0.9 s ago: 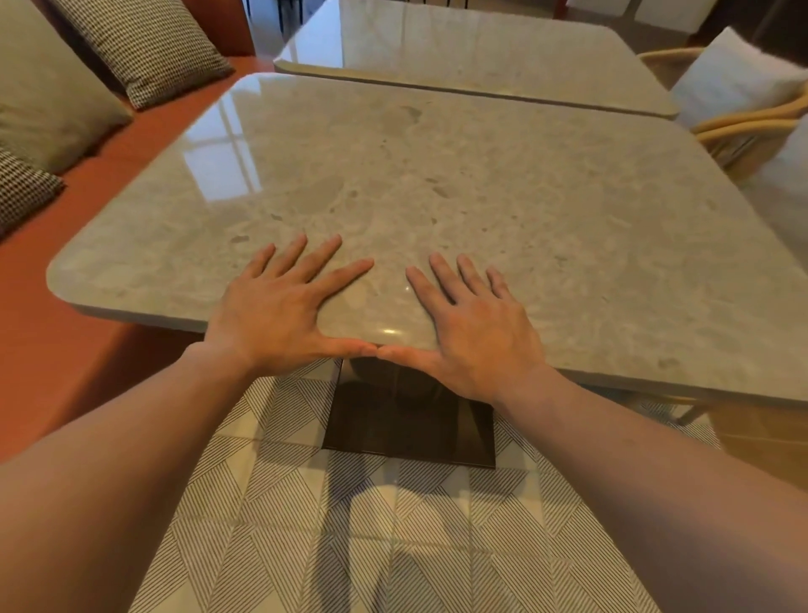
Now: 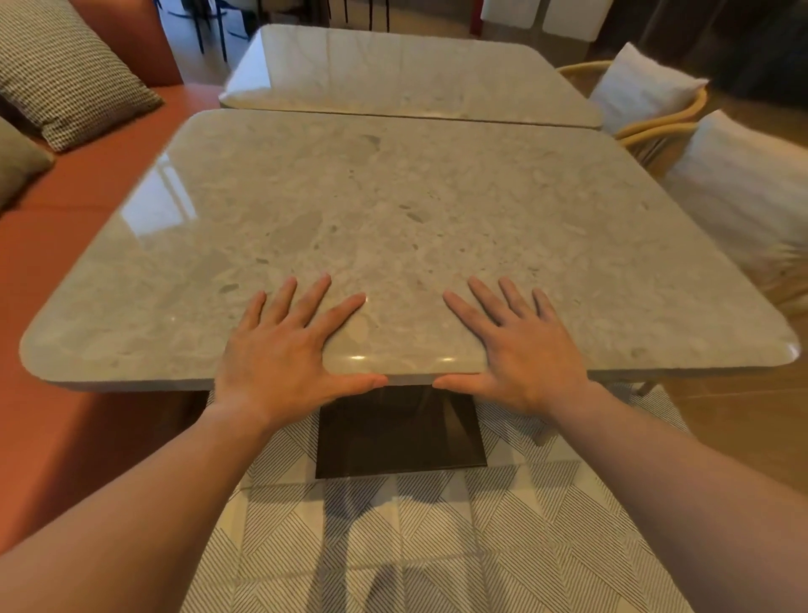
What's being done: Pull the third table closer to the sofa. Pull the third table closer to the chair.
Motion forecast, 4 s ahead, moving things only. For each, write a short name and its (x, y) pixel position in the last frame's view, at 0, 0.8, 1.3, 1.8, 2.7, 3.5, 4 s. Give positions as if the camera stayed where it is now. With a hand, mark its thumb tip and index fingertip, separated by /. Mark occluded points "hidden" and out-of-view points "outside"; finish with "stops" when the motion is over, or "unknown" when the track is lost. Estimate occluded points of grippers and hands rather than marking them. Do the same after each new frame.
grey marble-top table: (407, 221) (412, 222) (432, 227) (432, 227) (432, 227) (442, 238) (461, 237)
left hand: (385, 378)/(363, 285) (404, 368)/(374, 277) (473, 329)/(440, 272) (691, 92)/(666, 66) (691, 157)/(639, 178) (680, 240)/(650, 261) (688, 238)/(673, 251)
right hand: (433, 378)/(447, 287) (449, 370)/(457, 289) (471, 336)/(469, 274) (678, 94)/(647, 89) (664, 161)/(649, 161) (608, 150)/(591, 167) (619, 152)/(611, 161)

